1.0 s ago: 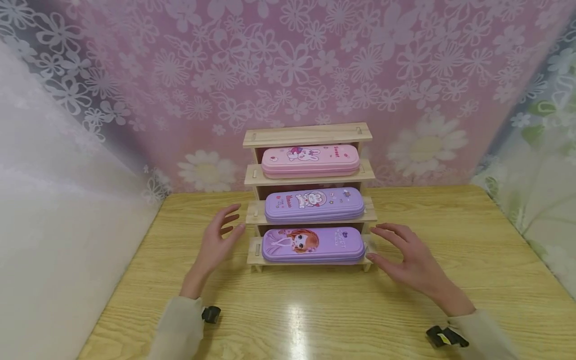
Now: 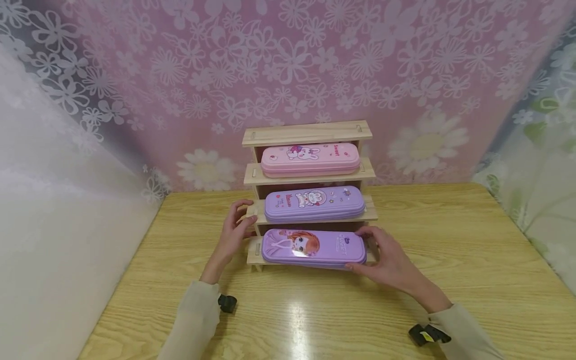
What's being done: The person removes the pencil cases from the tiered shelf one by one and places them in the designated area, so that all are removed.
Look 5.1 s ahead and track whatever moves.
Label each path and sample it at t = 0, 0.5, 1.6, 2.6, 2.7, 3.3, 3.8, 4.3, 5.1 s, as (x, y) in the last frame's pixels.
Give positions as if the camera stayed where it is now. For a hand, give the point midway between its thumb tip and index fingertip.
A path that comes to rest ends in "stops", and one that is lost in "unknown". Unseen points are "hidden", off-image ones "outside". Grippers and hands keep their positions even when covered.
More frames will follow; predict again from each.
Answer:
purple pencil case with cartoon girl: (314, 248) (328, 250) (387, 251) (448, 240) (450, 237) (460, 214) (478, 213) (485, 211) (483, 210)
right hand: (357, 250) (365, 253) (430, 248) (496, 243) (498, 243) (503, 231) (509, 231) (518, 236) (449, 218)

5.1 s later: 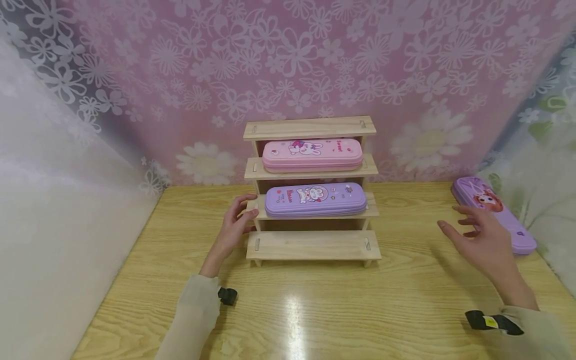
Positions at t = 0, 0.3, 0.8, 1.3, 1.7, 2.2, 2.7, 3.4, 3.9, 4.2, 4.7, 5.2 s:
lavender pencil case with bunny: (316, 199) (316, 199) (316, 199) (316, 199) (311, 206) (316, 210) (346, 214) (417, 213) (466, 212) (471, 215) (458, 214) (456, 215)
right hand: (452, 217) (416, 211) (374, 203) (359, 202) (353, 208) (355, 215) (388, 221) (464, 229) (504, 230) (504, 230) (487, 234) (487, 231)

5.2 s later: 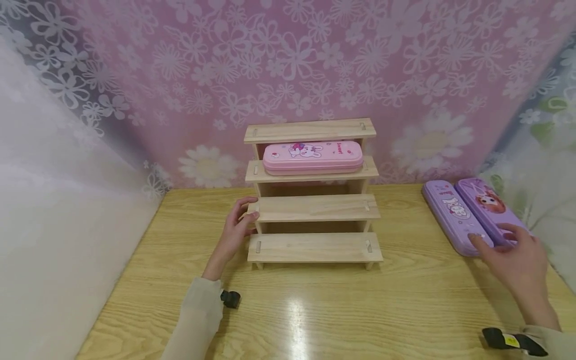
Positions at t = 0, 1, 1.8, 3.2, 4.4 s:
pink pencil case with bunny: (313, 157) (313, 157) (313, 157) (324, 168) (420, 182)
right hand: (489, 232) (374, 171) (355, 158) (361, 177) (463, 202)

